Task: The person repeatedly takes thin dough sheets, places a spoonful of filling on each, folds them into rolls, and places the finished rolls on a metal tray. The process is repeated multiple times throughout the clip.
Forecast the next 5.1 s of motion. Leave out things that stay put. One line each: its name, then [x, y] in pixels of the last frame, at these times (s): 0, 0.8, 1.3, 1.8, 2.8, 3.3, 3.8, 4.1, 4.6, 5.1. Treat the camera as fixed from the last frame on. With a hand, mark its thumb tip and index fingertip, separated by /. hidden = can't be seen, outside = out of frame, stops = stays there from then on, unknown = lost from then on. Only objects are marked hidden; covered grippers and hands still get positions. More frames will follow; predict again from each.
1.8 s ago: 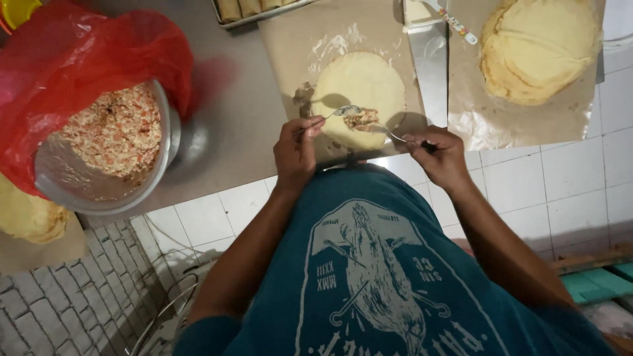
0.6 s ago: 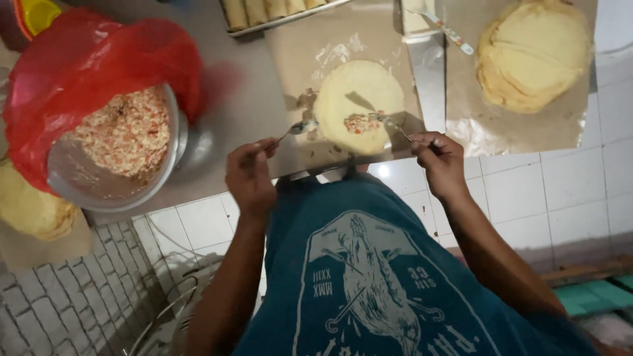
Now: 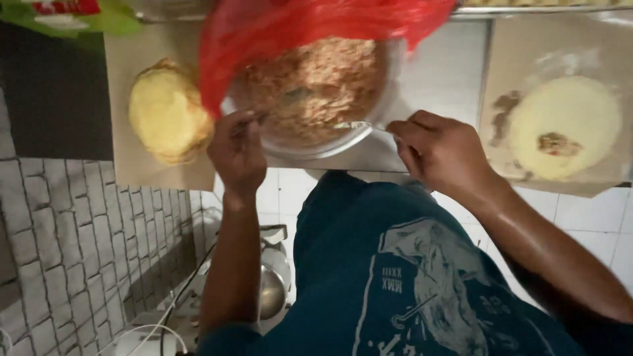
metal spoon: [283, 100] [236, 103] [311, 89] [597, 140] [584, 141] hidden hidden hidden hidden hidden
metal spoon: [364, 126] [294, 131] [421, 124] [614, 154] [631, 139] [393, 105] hidden hidden hidden hidden
thin round dough sheet: [564, 128] [564, 128] [564, 128] [564, 128] [564, 128] [564, 128] [564, 128] [564, 128] [564, 141] [567, 140]
left hand: [254, 122]/[254, 115] [207, 124]/[210, 116] [268, 119]/[264, 110] [561, 147]/[569, 139] [542, 153]/[559, 146] [314, 147]/[324, 139] [366, 162]/[377, 123] [622, 133]/outside [610, 141]/[608, 147] [619, 137]/[609, 145]
right hand: [394, 137]/[387, 131] [306, 135]/[320, 147] [461, 127]/[454, 115] [631, 183]/[627, 177] outside [424, 127]/[412, 113] [437, 149]/[442, 133] [585, 200]/[593, 193] [618, 162]/[610, 164] [600, 175]/[611, 176]

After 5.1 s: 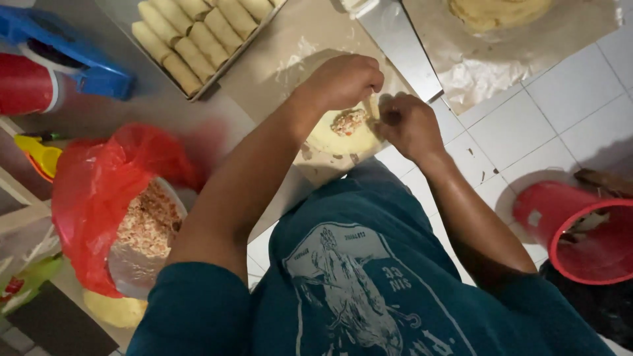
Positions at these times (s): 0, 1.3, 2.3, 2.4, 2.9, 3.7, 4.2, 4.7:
thin round dough sheet: [341, 117] [327, 115] [323, 110] [324, 108] [337, 110] [329, 114] stops
left hand: [370, 86]/[374, 93] [341, 115]/[344, 112] [304, 151]/[312, 136] [306, 145]/[312, 135] [331, 114]/[333, 116] [241, 95]/[232, 71] [235, 183]/[224, 168] [246, 189]/[237, 175]
right hand: [380, 128]/[389, 121] [360, 143]/[359, 135] [325, 158]/[331, 153] [333, 154]/[336, 151] [350, 144]/[354, 145] [392, 144]/[383, 142] [331, 99]/[346, 94] [330, 107]/[346, 100]

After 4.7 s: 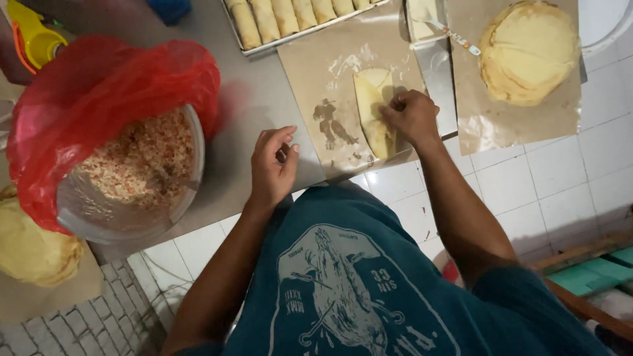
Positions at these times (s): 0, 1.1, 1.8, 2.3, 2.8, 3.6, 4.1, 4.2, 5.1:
left hand: [296, 146]/[296, 128] [310, 167]/[298, 151] [289, 155]/[271, 144] [287, 155]/[268, 145] [289, 158]/[267, 146] [389, 160]/[389, 155] [390, 158]/[387, 154] [390, 156]/[388, 153] [376, 110]/[373, 110]
right hand: [380, 109]/[393, 110] [428, 45]/[425, 52] [428, 89]/[407, 69] [408, 85]/[383, 69] [383, 67]/[361, 69] [433, 144]/[418, 125] [396, 158]/[396, 151] [394, 157]/[397, 153] [406, 106]/[404, 102]

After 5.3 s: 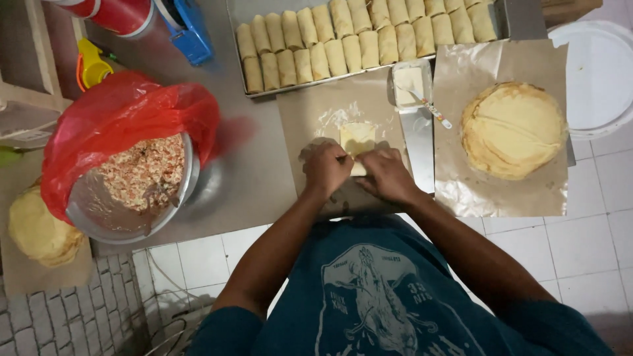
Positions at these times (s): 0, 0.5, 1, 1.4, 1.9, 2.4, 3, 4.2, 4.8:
thin round dough sheet: [357, 152] [356, 153] [355, 150] [357, 151] [354, 148] [352, 141] [350, 128] outside [234, 7]
left hand: [349, 158]/[346, 156] [352, 186]/[352, 180] [351, 167]/[348, 158] [357, 174]/[354, 162] [354, 165]/[354, 149] [352, 152]/[353, 135] [347, 136]/[352, 120] [254, 210]/[250, 195] [256, 207]/[255, 190]
right hand: [360, 181]/[355, 159] [353, 189]/[354, 180] [359, 170]/[354, 159] [361, 173]/[358, 162] [363, 160]/[358, 144] [362, 144]/[360, 131] [361, 137]/[358, 120] outside [225, 1]/[226, 3]

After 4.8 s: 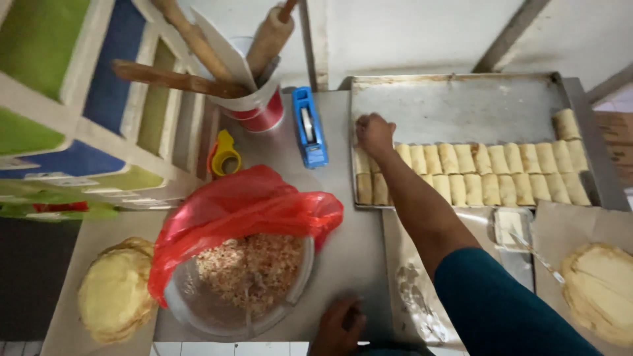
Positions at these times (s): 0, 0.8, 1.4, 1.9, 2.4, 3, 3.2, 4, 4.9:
thin round dough sheet: [601, 293] [601, 293] [601, 293] [601, 293] [601, 293] [607, 281] [604, 280] [608, 290] outside
left hand: [361, 319]/[360, 299] [458, 330]/[464, 321] [565, 332]/[575, 335] [594, 276]/[602, 261] [595, 271]/[598, 265] [623, 315]/[627, 305] [625, 301]/[622, 297] outside/[632, 268] outside
right hand: [359, 126]/[356, 127] [567, 336]/[571, 329] outside outside outside outside outside outside outside

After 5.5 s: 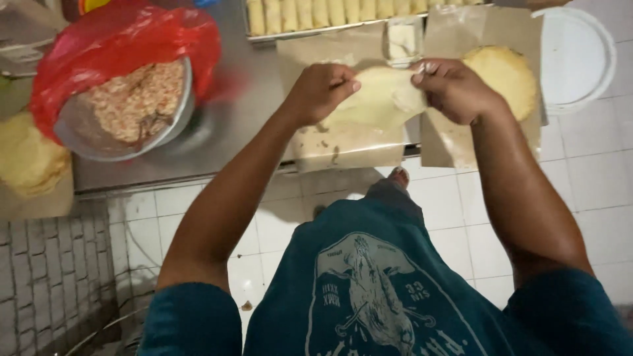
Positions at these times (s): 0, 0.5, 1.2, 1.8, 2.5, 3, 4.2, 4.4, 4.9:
metal spoon: [143, 133] [143, 133] [143, 133] [143, 133] [128, 115] [70, 79] [71, 83] [73, 86] [60, 75]
metal spoon: [164, 120] [164, 120] [164, 120] [159, 114] [152, 108] hidden [113, 130] [82, 107] [187, 107]
thin round dough sheet: [378, 98] [342, 121] [339, 111] stops
left hand: [359, 83]/[353, 95] [318, 102]/[321, 101] [308, 74]/[310, 77] [217, 128]/[219, 120] [112, 128]/[113, 126] [13, 83]/[13, 75] [13, 91]/[16, 82] [14, 91]/[19, 82] outside
right hand: [412, 78]/[410, 79] [361, 91]/[358, 93] [356, 53]/[353, 56] [359, 70]/[355, 69] [158, 121]/[164, 115] [123, 72]/[132, 71] [102, 130]/[110, 130] [74, 106]/[74, 102] [186, 115]/[187, 107]

